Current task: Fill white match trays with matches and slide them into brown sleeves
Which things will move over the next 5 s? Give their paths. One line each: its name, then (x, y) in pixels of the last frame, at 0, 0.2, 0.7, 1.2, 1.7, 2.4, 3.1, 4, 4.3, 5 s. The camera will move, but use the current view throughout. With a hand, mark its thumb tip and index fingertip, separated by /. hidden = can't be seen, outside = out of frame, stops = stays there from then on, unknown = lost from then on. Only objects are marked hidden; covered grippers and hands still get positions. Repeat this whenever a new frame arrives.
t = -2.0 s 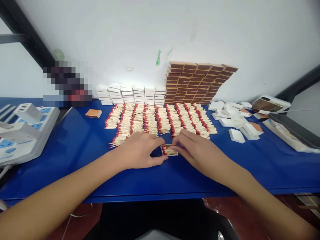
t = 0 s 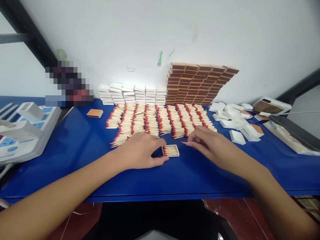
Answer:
red-tipped match: (186, 143) (170, 148) hidden hidden hidden hidden hidden hidden hidden hidden
red-tipped match: hidden hidden hidden (178, 138) (179, 139) (179, 139) (169, 146) hidden hidden hidden
right hand: (187, 143)/(190, 145) (175, 150)/(176, 153) (173, 149)/(170, 152) (183, 139)/(177, 139) (181, 138)/(177, 137) (181, 138)/(176, 136) (175, 146)/(175, 148) (194, 137)/(192, 138) (194, 139)/(192, 139) (192, 139)/(193, 141)

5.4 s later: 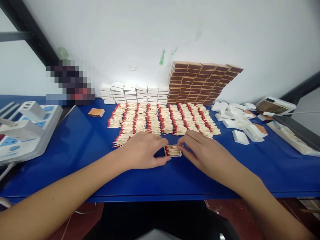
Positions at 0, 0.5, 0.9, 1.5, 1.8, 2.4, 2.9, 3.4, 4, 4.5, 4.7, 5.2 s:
red-tipped match: hidden hidden (192, 138) (182, 143) (171, 146) hidden hidden hidden hidden hidden hidden hidden
right hand: (180, 146)/(181, 148) (189, 144)/(187, 145) (197, 138)/(194, 139) (187, 143)/(188, 145) (175, 146)/(176, 148) (178, 147)/(178, 149) (178, 150)/(173, 150) (178, 153)/(169, 151) (178, 150)/(170, 149) (184, 79)/(182, 83) (187, 60)/(186, 58) (171, 64)/(177, 67)

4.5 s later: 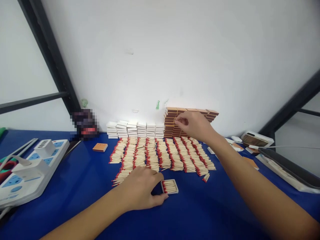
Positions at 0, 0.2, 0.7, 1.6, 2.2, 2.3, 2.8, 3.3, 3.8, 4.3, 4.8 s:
white match tray: (170, 187) (169, 185) (169, 184) (168, 183) (168, 183) (168, 182) (168, 181) (162, 170) (166, 173) (168, 174) (169, 176)
brown matchbox sleeve: (172, 109) (172, 109) (171, 110) (171, 109) (169, 110) (169, 110) (169, 106) (186, 163) (190, 191) (183, 175) (181, 178)
left hand: (165, 196)/(160, 185) (165, 195)/(160, 184) (164, 194)/(159, 185) (163, 191)/(159, 182) (164, 192)/(159, 182) (164, 192)/(159, 182) (163, 190)/(158, 181) (157, 177)/(154, 168) (161, 180)/(159, 171) (163, 181)/(163, 172) (166, 184)/(167, 170)
right hand: (177, 122)/(176, 124) (178, 108)/(177, 106) (167, 110)/(171, 111) (176, 110)/(176, 110) (166, 109)/(172, 111) (166, 110)/(172, 113) (167, 105)/(170, 109) (185, 166)/(183, 161) (189, 199)/(185, 183) (181, 185)/(180, 169) (178, 187)/(175, 170)

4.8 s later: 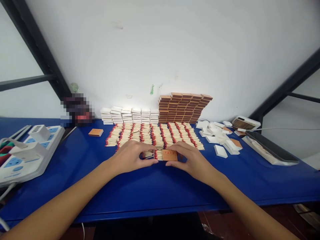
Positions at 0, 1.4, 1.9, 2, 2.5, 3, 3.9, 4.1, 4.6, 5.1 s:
brown matchbox sleeve: (170, 155) (95, 129) (96, 130) (96, 130) (94, 131) (91, 130) hidden hidden (92, 131) (92, 131)
white match tray: (154, 111) (154, 111) (154, 111) (154, 111) (154, 111) (154, 111) (152, 109) (152, 105) (153, 162) (157, 163)
left hand: (156, 161)/(159, 150) (97, 128)/(92, 127) (103, 134)/(99, 127) unknown
right hand: (167, 163)/(165, 150) (158, 162)/(158, 148) (159, 165)/(158, 153) (159, 166)/(158, 154) (159, 164)/(159, 152) (166, 133)/(164, 134) (152, 108)/(153, 109) (151, 104)/(151, 107) (162, 167)/(162, 171) (174, 151)/(174, 151)

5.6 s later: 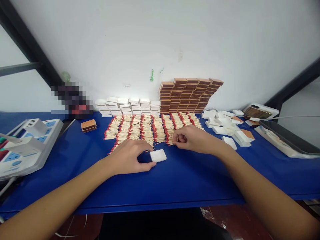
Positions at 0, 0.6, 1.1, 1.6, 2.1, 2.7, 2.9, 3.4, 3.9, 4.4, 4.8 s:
red-tipped match: (171, 142) (160, 158) hidden hidden hidden hidden hidden hidden hidden hidden hidden
red-tipped match: (159, 143) (159, 143) (159, 143) (159, 144) (159, 143) (159, 151) hidden hidden hidden hidden hidden
right hand: (178, 143)/(178, 145) (169, 159)/(169, 160) (166, 147)/(164, 148) (163, 142)/(164, 145) (163, 142)/(165, 144) (161, 150)/(162, 152) (165, 144)/(165, 146) (160, 155)/(164, 158) (164, 143)/(162, 144) stops

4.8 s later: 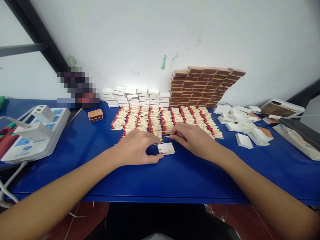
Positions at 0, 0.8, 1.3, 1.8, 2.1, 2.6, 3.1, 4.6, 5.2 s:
white match tray: (166, 149) (169, 164) (168, 159) (163, 145) (163, 148) (167, 161) (165, 152) stops
red-tipped match: (167, 137) (162, 142) (164, 142) (166, 143) (164, 148) hidden hidden hidden hidden
left hand: (160, 155)/(159, 148) (162, 171)/(159, 160) (161, 167)/(159, 159) (159, 153)/(155, 146) (160, 155)/(156, 148) (160, 169)/(158, 159) (160, 158)/(158, 150) stops
right hand: (172, 136)/(173, 138) (164, 143)/(159, 144) (166, 141)/(168, 143) (172, 143)/(173, 145) (168, 146)/(168, 147) (163, 142)/(158, 144) (168, 138)/(170, 139) (171, 131)/(173, 132) (171, 137)/(173, 140)

